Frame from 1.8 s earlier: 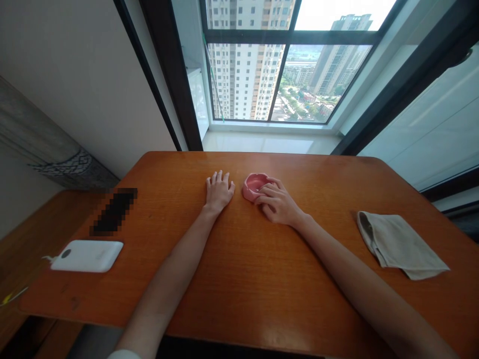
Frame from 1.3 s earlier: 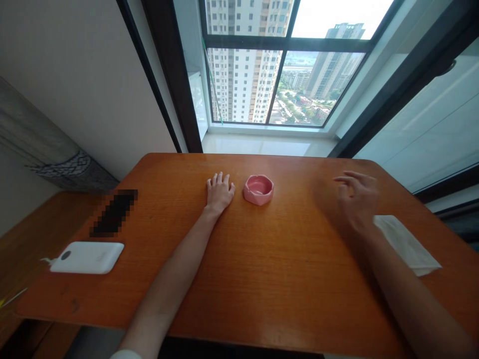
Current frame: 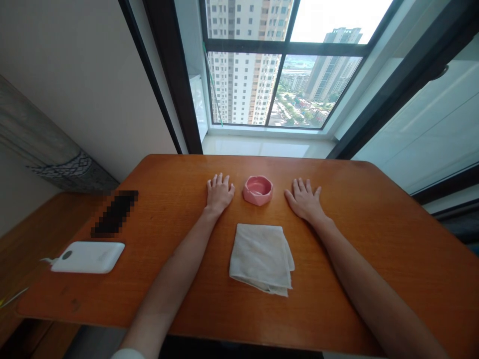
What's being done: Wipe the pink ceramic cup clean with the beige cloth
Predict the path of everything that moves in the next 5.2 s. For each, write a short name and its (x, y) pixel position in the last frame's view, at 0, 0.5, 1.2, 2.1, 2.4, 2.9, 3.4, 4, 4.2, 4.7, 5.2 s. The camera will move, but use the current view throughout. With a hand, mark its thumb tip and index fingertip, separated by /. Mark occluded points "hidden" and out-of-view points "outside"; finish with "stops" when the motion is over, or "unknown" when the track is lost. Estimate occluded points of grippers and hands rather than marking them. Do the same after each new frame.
beige cloth: (261, 258) (261, 258) (261, 258) (261, 258) (261, 258) (293, 192) (253, 192) (249, 191) (249, 194) (247, 201) (247, 210)
right hand: (286, 190)/(289, 179) (285, 192)/(288, 182) (285, 191)/(287, 183) (279, 201)/(274, 198) (264, 222)/(269, 230) (298, 186)/(301, 190) (258, 189)/(259, 191) (249, 195)/(249, 179) (248, 196)/(248, 188) (245, 198)/(252, 203) (240, 209)/(254, 214)

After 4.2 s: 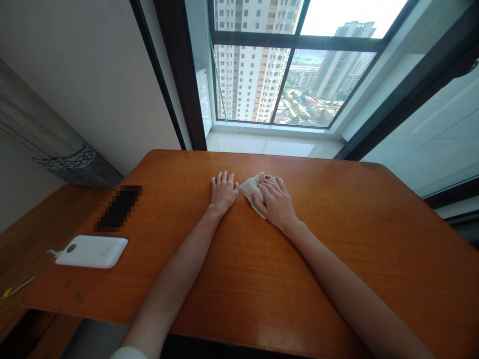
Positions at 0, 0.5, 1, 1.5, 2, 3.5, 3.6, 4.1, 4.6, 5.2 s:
pink ceramic cup: (266, 181) (264, 188) (266, 197) (277, 207) (286, 222) (282, 227) stops
beige cloth: (254, 192) (252, 200) (252, 209) (258, 220) (273, 227) (270, 230) (270, 231) (271, 234) stops
left hand: (236, 183)/(232, 175) (236, 183)/(232, 175) (236, 183)/(233, 174) (238, 182)/(243, 175) (267, 249)/(273, 216) (266, 256)/(268, 209) (266, 256)/(268, 210) (266, 261)/(268, 212) (265, 264)/(268, 221) (271, 246)/(271, 207)
right hand: (254, 195)/(254, 186) (251, 197)/(258, 202) (246, 209)/(259, 213) (251, 218)/(261, 229) (270, 206)/(264, 220) (269, 220)/(268, 233) (269, 221)/(269, 235) (271, 224)/(269, 236) (261, 242)/(268, 247) (269, 230)/(270, 244)

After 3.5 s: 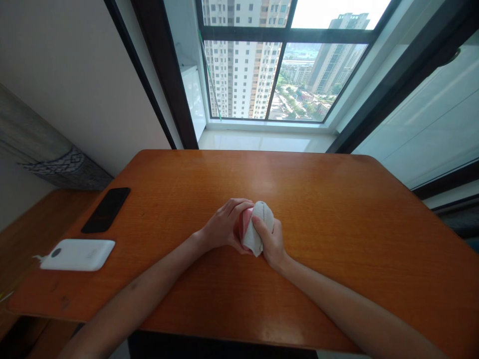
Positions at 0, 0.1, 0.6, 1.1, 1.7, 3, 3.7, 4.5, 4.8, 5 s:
pink ceramic cup: (246, 223) (246, 223) (248, 226) (245, 225) (248, 223) (254, 231) (248, 224) (247, 224) (248, 223) (249, 219)
beige cloth: (258, 226) (258, 227) (259, 230) (257, 236) (257, 233) hidden (260, 230) (247, 245) (249, 243) (255, 233)
left hand: (253, 252)/(253, 206) (252, 252)/(253, 206) (252, 257)/(253, 209) (248, 260)/(254, 217) (254, 242)/(257, 204) (256, 258)/(264, 225) (253, 256)/(252, 209) (243, 224)/(258, 218) (239, 228)/(259, 209) (235, 229)/(254, 200)
right hand: (252, 216)/(253, 229) (252, 218)/(255, 231) (254, 220)/(254, 233) (245, 239)/(253, 244) (252, 226)/(255, 240) unknown

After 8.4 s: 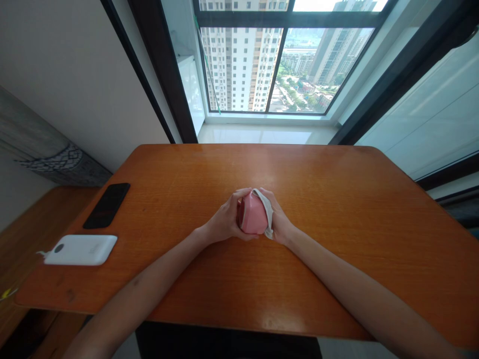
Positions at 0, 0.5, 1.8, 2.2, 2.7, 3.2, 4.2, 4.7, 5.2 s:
pink ceramic cup: (253, 213) (253, 213) (252, 211) (252, 214) (249, 216) (242, 219) (245, 216) (256, 214) (258, 215)
beige cloth: (267, 210) (267, 210) (264, 202) (264, 208) (259, 213) (254, 225) (258, 221) (270, 209) (271, 208)
left hand: (257, 241)/(250, 192) (257, 239)/(249, 191) (256, 225)/(254, 194) (258, 230)/(256, 198) (259, 245)/(247, 195) (252, 229)/(253, 209) (250, 227)/(253, 191) (260, 241)/(263, 205) (257, 233)/(262, 205)
right hand: (258, 188)/(249, 197) (257, 186)/(249, 197) (260, 184)/(257, 192) (267, 192)/(259, 206) (264, 202)/(258, 220) (246, 229)/(260, 240) (253, 216)/(264, 233) (268, 193)/(261, 203) (268, 191)/(262, 202)

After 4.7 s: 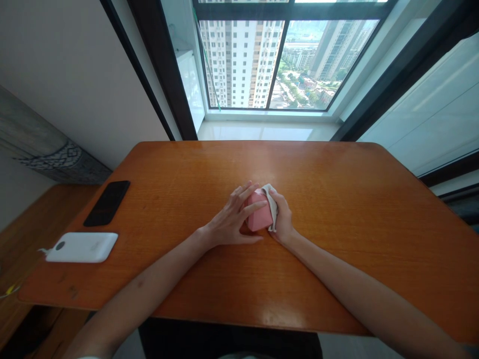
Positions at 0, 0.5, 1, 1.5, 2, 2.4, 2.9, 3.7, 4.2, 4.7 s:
pink ceramic cup: (257, 211) (259, 212) (257, 212) (250, 214) (252, 216) (253, 215) (248, 213) (251, 219) (247, 214) (250, 220)
beige cloth: (272, 205) (272, 205) (270, 208) (264, 213) (265, 211) (266, 209) (261, 211) stops
left hand: (261, 238)/(265, 201) (258, 230)/(264, 202) (262, 236)/(258, 188) (250, 207)/(257, 196) (254, 251)/(257, 198) (256, 240)/(258, 197) (257, 236)/(251, 195) (254, 242)/(255, 199) (254, 237)/(250, 191) (257, 245)/(258, 198)
right hand: (270, 189)/(262, 200) (269, 188)/(263, 199) (269, 193)/(264, 210) (262, 205)/(266, 222) (263, 200)/(263, 218) (265, 196)/(264, 213) (260, 205)/(263, 221) stops

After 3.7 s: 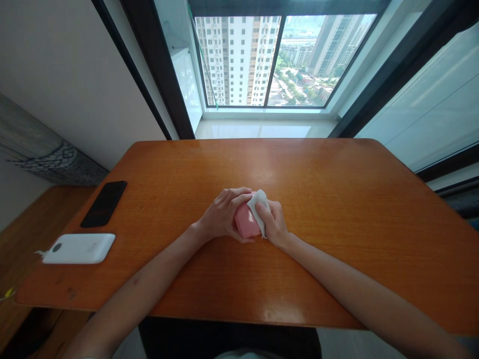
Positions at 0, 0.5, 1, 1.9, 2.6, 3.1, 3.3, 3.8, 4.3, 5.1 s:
left hand: (252, 240)/(252, 197) (251, 235)/(247, 190) (255, 243)/(254, 196) (254, 243)/(254, 197) (251, 248)/(252, 198) (256, 235)/(250, 193) (255, 234)/(248, 189) (253, 240)/(251, 192) (248, 235)/(247, 189) (241, 211)/(248, 194)
right hand: (256, 203)/(258, 218) (253, 206)/(260, 221) (255, 205)/(259, 219) (254, 203)/(258, 217) (253, 204)/(255, 218) (251, 207)/(258, 218) (251, 203)/(257, 215) (253, 202)/(257, 215) (249, 208)/(257, 219) (246, 214)/(258, 223)

